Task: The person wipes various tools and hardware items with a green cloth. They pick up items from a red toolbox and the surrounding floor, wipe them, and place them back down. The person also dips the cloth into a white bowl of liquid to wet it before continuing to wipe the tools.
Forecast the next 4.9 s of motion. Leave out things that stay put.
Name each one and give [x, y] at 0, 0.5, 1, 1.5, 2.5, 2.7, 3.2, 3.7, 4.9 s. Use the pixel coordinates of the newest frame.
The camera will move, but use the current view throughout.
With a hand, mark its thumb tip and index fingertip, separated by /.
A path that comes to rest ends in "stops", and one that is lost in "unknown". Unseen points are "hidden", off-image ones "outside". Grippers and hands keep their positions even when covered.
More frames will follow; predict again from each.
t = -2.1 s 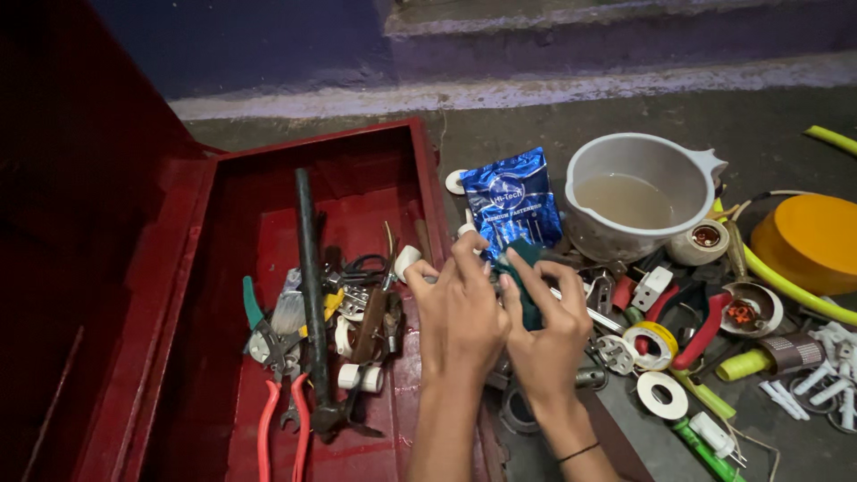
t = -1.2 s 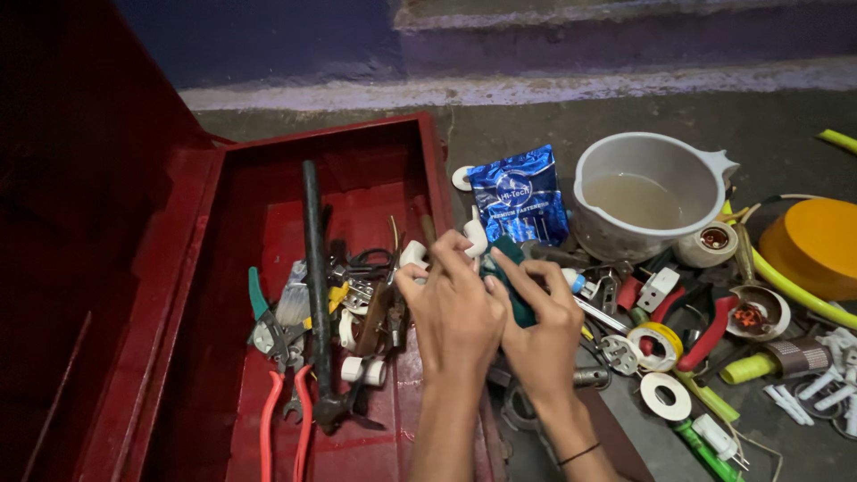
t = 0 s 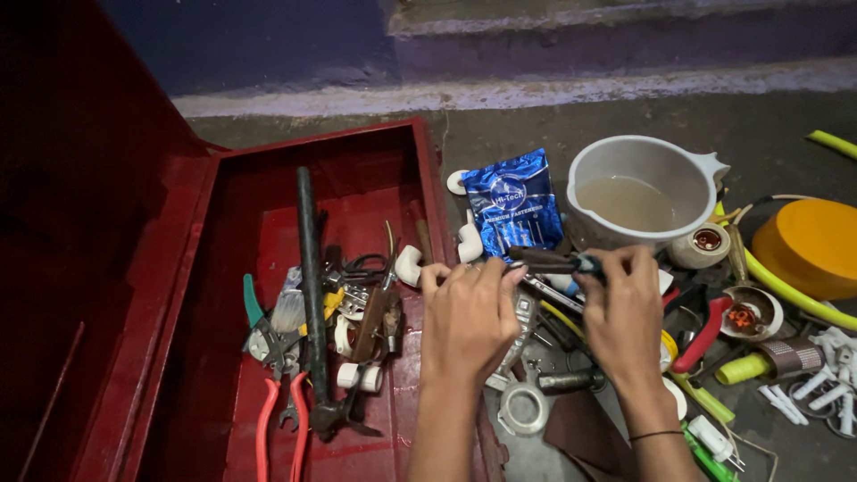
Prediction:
green patterned cloth: [587, 268] [550, 298] [551, 286] [549, 287] [549, 288] [523, 298] [521, 299] [523, 298] [515, 293]
steel open-ended wrench: [542, 268] [522, 268] [518, 266] [517, 266] [514, 265] [508, 265] [507, 263] [506, 264] hidden
left hand: [514, 269]/[505, 283] [508, 260]/[505, 282] [494, 251]/[501, 269] [494, 253]/[501, 271] [489, 249]/[497, 273] stops
right hand: [583, 278]/[588, 253] [537, 267]/[539, 249] [541, 270]/[547, 251] [542, 270]/[548, 251] [539, 271]/[545, 249] [525, 275]/[529, 251] [522, 274]/[525, 247] [522, 273]/[527, 246] [513, 269]/[515, 246]

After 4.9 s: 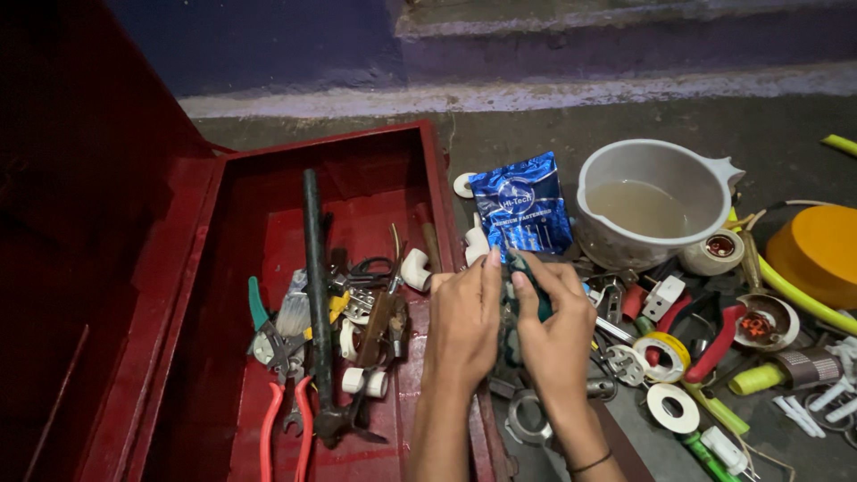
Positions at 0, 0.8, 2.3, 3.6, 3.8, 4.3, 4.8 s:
green patterned cloth: [522, 303] [526, 297] [537, 305] [559, 358] [569, 358] [558, 303] [561, 335]
steel open-ended wrench: hidden [504, 271] hidden [524, 303] [522, 316] [520, 333] [526, 341]
left hand: [492, 255]/[501, 276] [490, 255]/[499, 276] [495, 258]/[503, 288] [534, 281]/[513, 291] [525, 289]/[508, 296] [515, 294]/[509, 297] [517, 302]/[513, 299]
right hand: [520, 278]/[522, 253] [520, 274]/[524, 248] [511, 305]/[517, 284] [526, 314]/[524, 308] [533, 311]/[528, 310] [542, 292]/[550, 250] [540, 296]/[542, 286]

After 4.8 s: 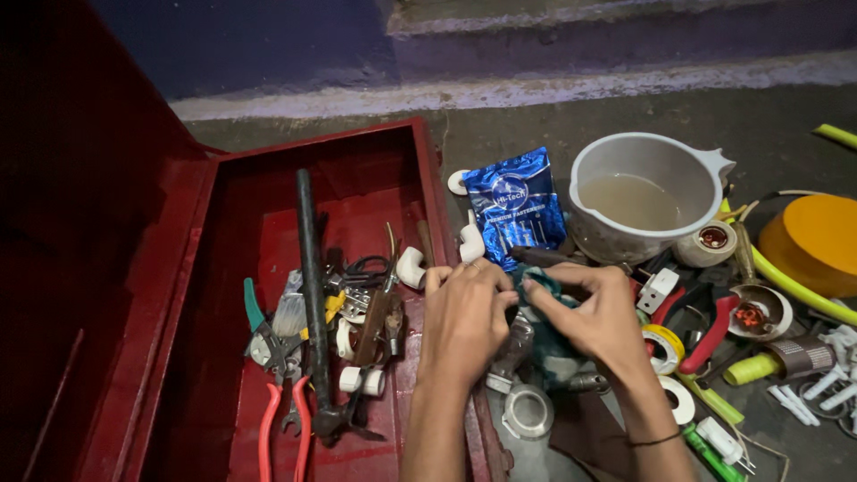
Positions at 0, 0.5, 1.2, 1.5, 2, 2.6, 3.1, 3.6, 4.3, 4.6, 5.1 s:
green patterned cloth: [552, 328] [563, 305] [608, 324] [627, 318] [598, 319] [587, 298] [560, 296] [581, 286] [554, 287] [525, 297] [510, 299]
steel open-ended wrench: [517, 335] [539, 286] [558, 286] [547, 283] [541, 285] [530, 280] [516, 284] [521, 280] [514, 281] [540, 264] [540, 264]
left hand: [507, 296]/[503, 293] [527, 277]/[523, 275] [525, 276]/[500, 300] [515, 270]/[498, 294] [514, 266]/[499, 290] [499, 260]/[489, 278] [491, 256]/[485, 273] [485, 252]/[482, 271] [480, 253]/[480, 280] stops
right hand: [530, 290]/[532, 280] [569, 250]/[564, 268] [616, 299]/[624, 271] [643, 273]/[633, 247] [595, 257]/[584, 258] [583, 267]/[583, 236] [542, 275]/[548, 256] [571, 274]/[577, 248] [548, 284]/[555, 253] [519, 297]/[518, 260] [511, 303]/[507, 264]

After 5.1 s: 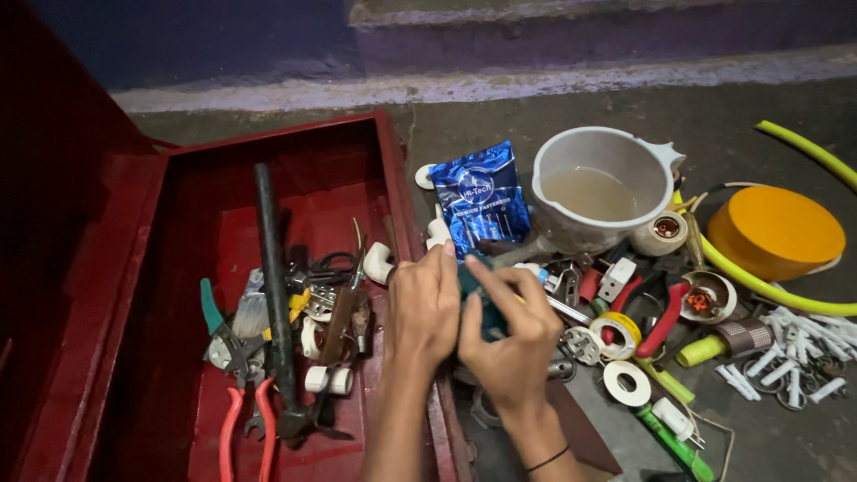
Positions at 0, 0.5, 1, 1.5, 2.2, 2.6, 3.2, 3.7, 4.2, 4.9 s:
green patterned cloth: [479, 292] [490, 288] [501, 288] [499, 307] [576, 314] [557, 313] [556, 308] [546, 304] [545, 290] [539, 296]
steel open-ended wrench: [509, 257] [497, 256] [464, 274] [490, 283] [526, 280] [500, 264] [504, 275] [494, 272] [288, 273] [279, 343]
left hand: [448, 245]/[452, 271] [448, 245]/[452, 268] [458, 249]/[456, 274] [467, 273]/[465, 248] [488, 289]/[480, 270] [496, 277]/[444, 260] [492, 261]/[447, 264] [479, 255]/[437, 265] [286, 280]/[283, 315] [437, 214]/[425, 195]
right hand: [481, 295]/[477, 257] [490, 292]/[482, 250] [492, 289]/[492, 249] [515, 301]/[506, 271] [598, 276]/[591, 237] [588, 273]/[576, 266] [543, 259]/[543, 253] [547, 251]/[537, 245] [559, 260]/[556, 237] [534, 308]/[536, 276]

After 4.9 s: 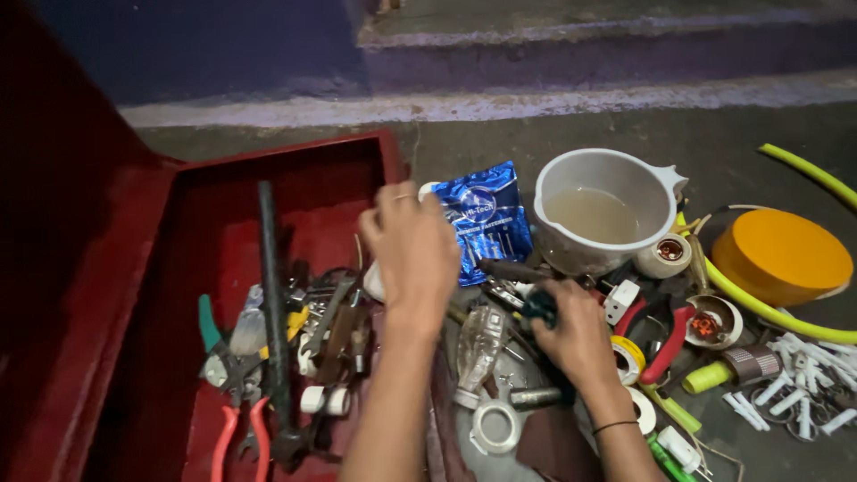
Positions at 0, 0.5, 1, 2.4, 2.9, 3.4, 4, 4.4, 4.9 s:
green patterned cloth: [540, 308] [468, 250] [470, 253] [463, 309] [448, 316] [466, 329] [469, 360] [466, 367] [463, 365]
white PVC elbow fitting: hidden hidden [385, 186] [428, 298] [412, 309] [433, 301] [411, 315] [422, 310] [420, 313]
left hand: [440, 226]/[429, 207] [406, 241]/[390, 227] [407, 226]/[384, 178] [413, 283]/[443, 285] [407, 281]/[431, 284] [399, 279]/[419, 278] [372, 272]/[403, 272] [350, 272]/[411, 263] [329, 283]/[398, 239]
right hand: [535, 320]/[537, 288] [457, 242]/[476, 230] [455, 251]/[468, 228] [438, 295]/[450, 277] [423, 305]/[427, 305] [481, 260]/[460, 272] [435, 336]/[438, 328] [431, 347]/[429, 330] [441, 339]/[436, 323]

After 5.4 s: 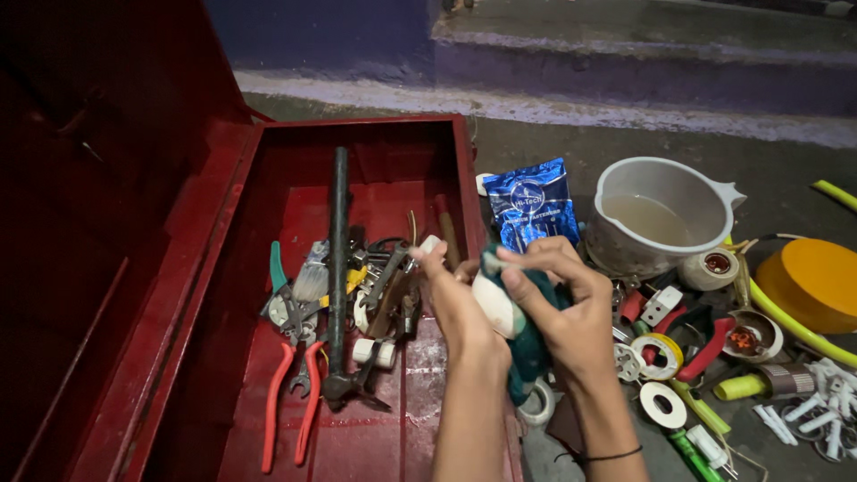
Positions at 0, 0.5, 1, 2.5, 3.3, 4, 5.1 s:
green patterned cloth: [524, 328] [527, 337] [530, 337] [558, 322] [552, 312] [544, 314] [518, 300]
white PVC elbow fitting: [493, 303] [489, 299] [480, 277] [534, 307] [521, 288] [519, 279] hidden
left hand: [418, 254]/[451, 244] [419, 266]/[463, 251] [404, 264]/[452, 248] [513, 242]/[550, 259] [483, 222]/[542, 239] [490, 239]/[526, 239] [452, 215]/[503, 273]
right hand: [502, 278]/[502, 257] [497, 293]/[500, 269] [502, 306]/[504, 282] [532, 276]/[549, 262] [536, 265]/[552, 256] [544, 267]/[559, 232] [514, 287]/[518, 270]

